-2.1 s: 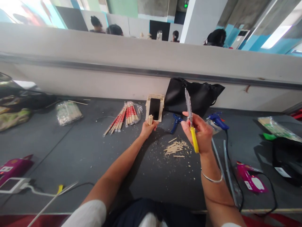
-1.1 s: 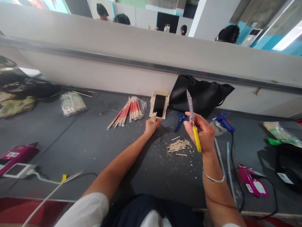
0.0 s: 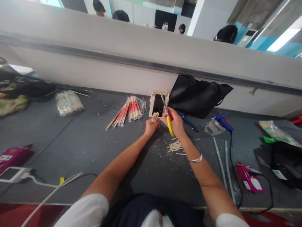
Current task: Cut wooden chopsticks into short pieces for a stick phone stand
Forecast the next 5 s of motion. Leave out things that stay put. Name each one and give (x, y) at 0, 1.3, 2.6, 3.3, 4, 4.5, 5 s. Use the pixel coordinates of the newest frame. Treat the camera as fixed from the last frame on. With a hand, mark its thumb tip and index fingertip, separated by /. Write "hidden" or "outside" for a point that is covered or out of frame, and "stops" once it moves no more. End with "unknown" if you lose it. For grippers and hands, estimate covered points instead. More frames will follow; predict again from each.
yellow and red handled scissors: (168, 115) (165, 107) (207, 112) (178, 118) stops
bundle of bare wooden chopsticks: (155, 117) (157, 117) (156, 109) (154, 110) (156, 113) (156, 113) (156, 116)
single wooden chopstick: hidden hidden (180, 113) (163, 108) hidden hidden hidden
left hand: (162, 119)/(158, 125) (164, 119)/(159, 124) (166, 108)/(165, 110) (164, 108)/(166, 109) (163, 110)/(165, 113) (164, 110)/(165, 114) (161, 112)/(164, 115)
right hand: (161, 118)/(163, 108) (164, 110)/(161, 101) (194, 110)/(202, 105) (175, 119)/(173, 110) (177, 123)/(172, 111) stops

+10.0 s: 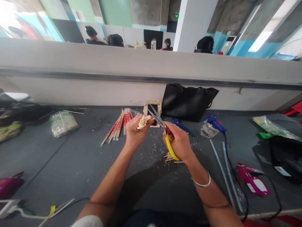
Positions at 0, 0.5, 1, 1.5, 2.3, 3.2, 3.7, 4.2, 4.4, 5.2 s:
left hand: (153, 118)/(152, 123) (154, 118)/(151, 125) (153, 119)/(153, 122) (153, 118)/(148, 128) (154, 120)/(151, 128) (151, 120)/(151, 128) (149, 121)/(150, 128) stops

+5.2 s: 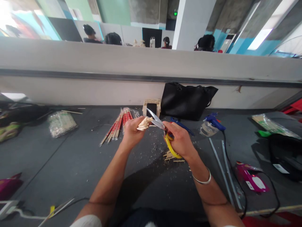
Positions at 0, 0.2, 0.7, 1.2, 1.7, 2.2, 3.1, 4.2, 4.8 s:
yellow and red handled scissors: (165, 129) (164, 129) (185, 120) (187, 119) (168, 125) (162, 131) (163, 130) (163, 128) (156, 122)
bundle of bare wooden chopsticks: (144, 124) (144, 123) (148, 119) (146, 124) (147, 125) (150, 126) (152, 126) stops
left hand: (148, 121)/(147, 129) (150, 120)/(147, 128) (158, 119)/(154, 126) (156, 123)/(153, 128) (157, 125)/(151, 131) (159, 126)/(153, 132) (158, 128)/(152, 133) (156, 129)/(152, 133) (156, 127)/(158, 127)
right hand: (167, 134)/(159, 125) (166, 133)/(159, 126) (179, 121)/(178, 115) (180, 120)/(179, 114) (164, 128)/(161, 122) (162, 135)/(159, 131) (166, 134)/(162, 129) (164, 131)/(161, 125) (146, 125)/(151, 118)

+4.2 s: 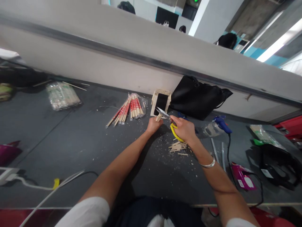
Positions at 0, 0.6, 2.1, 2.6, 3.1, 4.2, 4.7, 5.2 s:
yellow and red handled scissors: (171, 121) (165, 114) (165, 113) (165, 110) (157, 113) (173, 104) (171, 106) (205, 113)
bundle of bare wooden chopsticks: (159, 117) (158, 116) (159, 116) (159, 117) (158, 119) (159, 117) (159, 117) (150, 104)
single wooden chopstick: hidden hidden hidden hidden hidden hidden (166, 111) (179, 117)
left hand: (162, 121)/(158, 124) (163, 119)/(164, 119) (161, 119)/(161, 121) (161, 119)/(161, 122) (161, 119)/(160, 123) (160, 118)/(161, 121) (160, 118)/(159, 122) (161, 102)/(158, 112)
right hand: (172, 124)/(169, 118) (156, 116)/(161, 109) (158, 115)/(161, 108) (163, 114)/(161, 106) (161, 115)/(154, 112) (170, 108)/(171, 100) (170, 107)/(170, 99) (191, 114)/(200, 108)

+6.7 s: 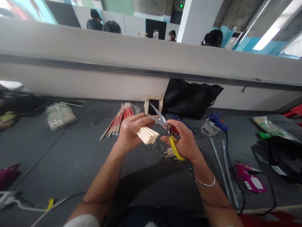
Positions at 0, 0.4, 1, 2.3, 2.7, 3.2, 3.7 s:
right hand: (160, 135)/(164, 125) (161, 135)/(161, 124) (167, 132)/(161, 122) (167, 130)/(162, 122) (166, 131)/(162, 123) stops

